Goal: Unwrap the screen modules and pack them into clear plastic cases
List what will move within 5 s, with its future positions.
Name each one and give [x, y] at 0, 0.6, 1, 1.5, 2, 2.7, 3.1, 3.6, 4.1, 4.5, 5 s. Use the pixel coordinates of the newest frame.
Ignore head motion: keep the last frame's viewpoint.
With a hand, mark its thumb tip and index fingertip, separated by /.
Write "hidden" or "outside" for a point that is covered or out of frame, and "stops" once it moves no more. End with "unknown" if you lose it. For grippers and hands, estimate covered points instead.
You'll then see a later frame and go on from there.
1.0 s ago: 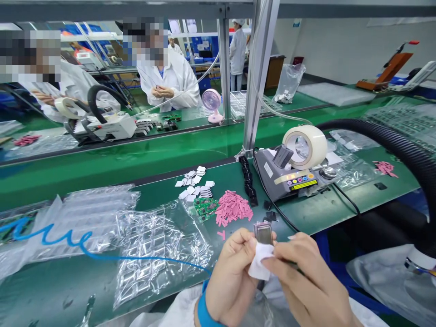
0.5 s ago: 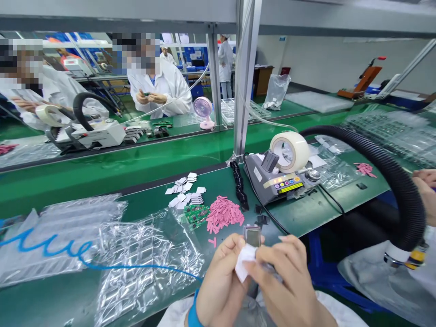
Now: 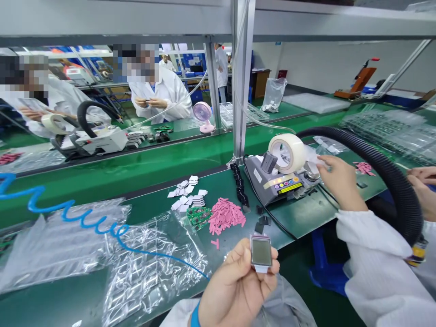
white wiping cloth: [319, 163] [321, 191] stops
grey screen module in clear case: [262, 253] [252, 256] [270, 245] [354, 249] [373, 254] [369, 258] [369, 262] [381, 264] [379, 285] [275, 267] [211, 285]
left hand: [254, 254]/[258, 251] [249, 259]/[252, 249] [269, 248]/[266, 250] [346, 239]/[351, 242] [365, 243]/[369, 247] [358, 247]/[361, 251] [363, 248]/[365, 253] [372, 252]/[376, 256] [392, 281]/[393, 290] [275, 269]/[275, 266] [205, 288]/[214, 286]
right hand: [319, 165]/[316, 161] [301, 203]/[296, 200] [310, 213]/[310, 219] [369, 256]/[361, 249] [377, 261]/[369, 250] [373, 264]/[366, 246] [374, 261]/[363, 250] [391, 275]/[379, 251] [375, 294]/[369, 271] [304, 204]/[297, 204] [284, 225]/[288, 235]

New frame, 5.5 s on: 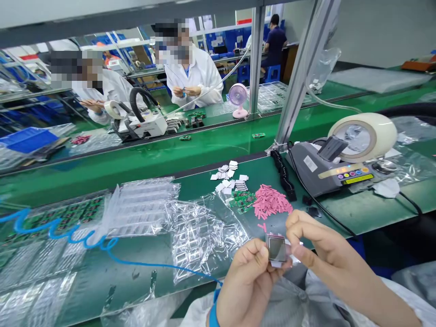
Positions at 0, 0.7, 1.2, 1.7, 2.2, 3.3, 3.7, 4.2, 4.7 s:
grey screen module in clear case: [277, 249] [246, 250] [226, 236] [271, 235] [284, 238] [288, 242] [291, 238] [285, 231] [282, 224]
green circuit board: [246, 199] [246, 199] [244, 193] [265, 232] [276, 239] [279, 241] [282, 236] [278, 227] [276, 222]
left hand: [270, 247]/[270, 260] [243, 246]/[241, 254] [223, 232]/[221, 237] [265, 246]/[245, 204] [282, 259]/[257, 204] [297, 265]/[272, 204] [293, 265]/[270, 203] [288, 249]/[273, 220] [281, 233]/[275, 212]
right hand: [290, 242]/[298, 260] [253, 212]/[252, 214] [249, 193]/[247, 189] [279, 247]/[265, 228] [306, 241]/[282, 242] [293, 242]/[283, 250] [302, 242]/[287, 244] [289, 238]/[285, 242] [290, 227]/[279, 224]

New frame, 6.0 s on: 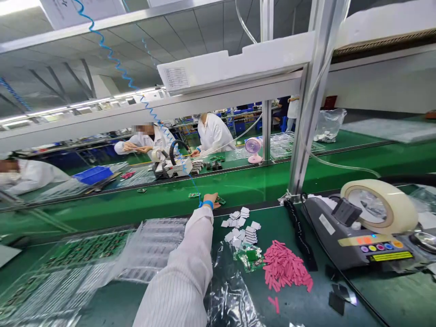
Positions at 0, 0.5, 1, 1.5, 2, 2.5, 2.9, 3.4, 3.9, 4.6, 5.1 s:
green circuit board: [219, 201] [191, 211] stops
clear plastic case: hidden hidden outside [203, 325] [203, 315] [263, 320] [309, 323] outside outside outside outside
dark square screen: hidden hidden hidden hidden [337, 303] [337, 303] [340, 299] outside outside outside outside
left hand: [219, 191]/[217, 191] [200, 244]/[201, 239] outside outside [197, 313]/[202, 312] outside/[263, 301] [310, 313]/[305, 296] outside outside outside outside

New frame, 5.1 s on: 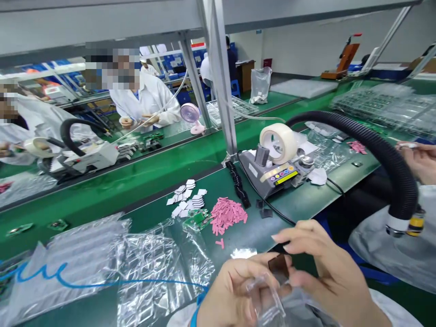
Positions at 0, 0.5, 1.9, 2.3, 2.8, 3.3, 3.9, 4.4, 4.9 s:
clear plastic case: [266, 298] [227, 318] [226, 310] [203, 283] [194, 278] [204, 284] [179, 312] outside outside
dark square screen: [279, 268] [240, 274] [242, 268] [222, 258] [214, 259] [222, 265] [215, 280] [222, 287] [229, 287]
left hand: [262, 315]/[275, 285] outside/[235, 307] outside/[236, 288] [191, 282]/[213, 267] [183, 277]/[205, 267] [197, 284]/[215, 266] [165, 319]/[197, 301] outside outside
right hand: [292, 279]/[282, 252] [239, 264]/[248, 276] [248, 256]/[249, 269] [244, 292]/[253, 305] [242, 247]/[241, 240] [219, 266]/[216, 254] [225, 310]/[212, 265] [220, 274]/[230, 284] [230, 272]/[239, 284]

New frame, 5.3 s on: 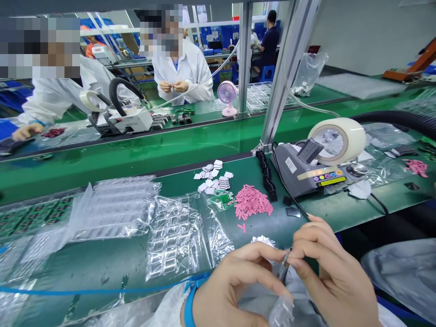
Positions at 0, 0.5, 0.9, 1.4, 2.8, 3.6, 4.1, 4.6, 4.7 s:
clear plastic case: [282, 312] [281, 307] [281, 308] [285, 308] [289, 306] [288, 297] [286, 300] stops
left hand: outside/[298, 301] outside/[298, 297] outside/[295, 299] outside/[299, 293] outside/[305, 300] outside/[303, 292] [288, 324]/[300, 294] [284, 316]/[298, 290] [285, 317]/[298, 292]
right hand: [292, 253]/[294, 268] [291, 255]/[290, 268] [292, 251]/[291, 263] [292, 249]/[290, 264] [299, 258]/[295, 275] [298, 253]/[293, 271] stops

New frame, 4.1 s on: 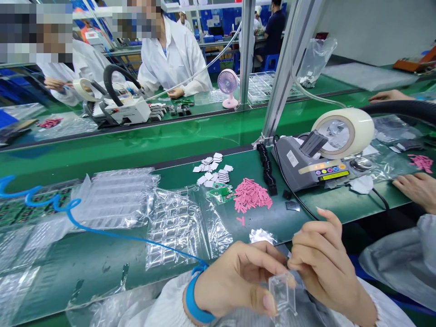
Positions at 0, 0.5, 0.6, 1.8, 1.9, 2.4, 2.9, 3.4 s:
clear plastic case: [283, 294] [281, 293] [280, 293] [272, 283] [271, 284] [294, 317] stops
dark square screen: [289, 258] [284, 254] [284, 254] [281, 256] [281, 258] [292, 267] stops
left hand: [285, 320]/[297, 289] [281, 311]/[296, 284] [282, 313]/[296, 286] [269, 291]/[286, 278] [267, 295]/[287, 279] outside/[313, 309] outside/[316, 308] outside/[312, 307]
right hand: [296, 250]/[294, 269] [297, 249]/[293, 267] [298, 248]/[293, 267] [301, 257]/[298, 277] [301, 257]/[298, 274] [297, 255]/[300, 268] [298, 255]/[300, 269] [298, 257]/[296, 270]

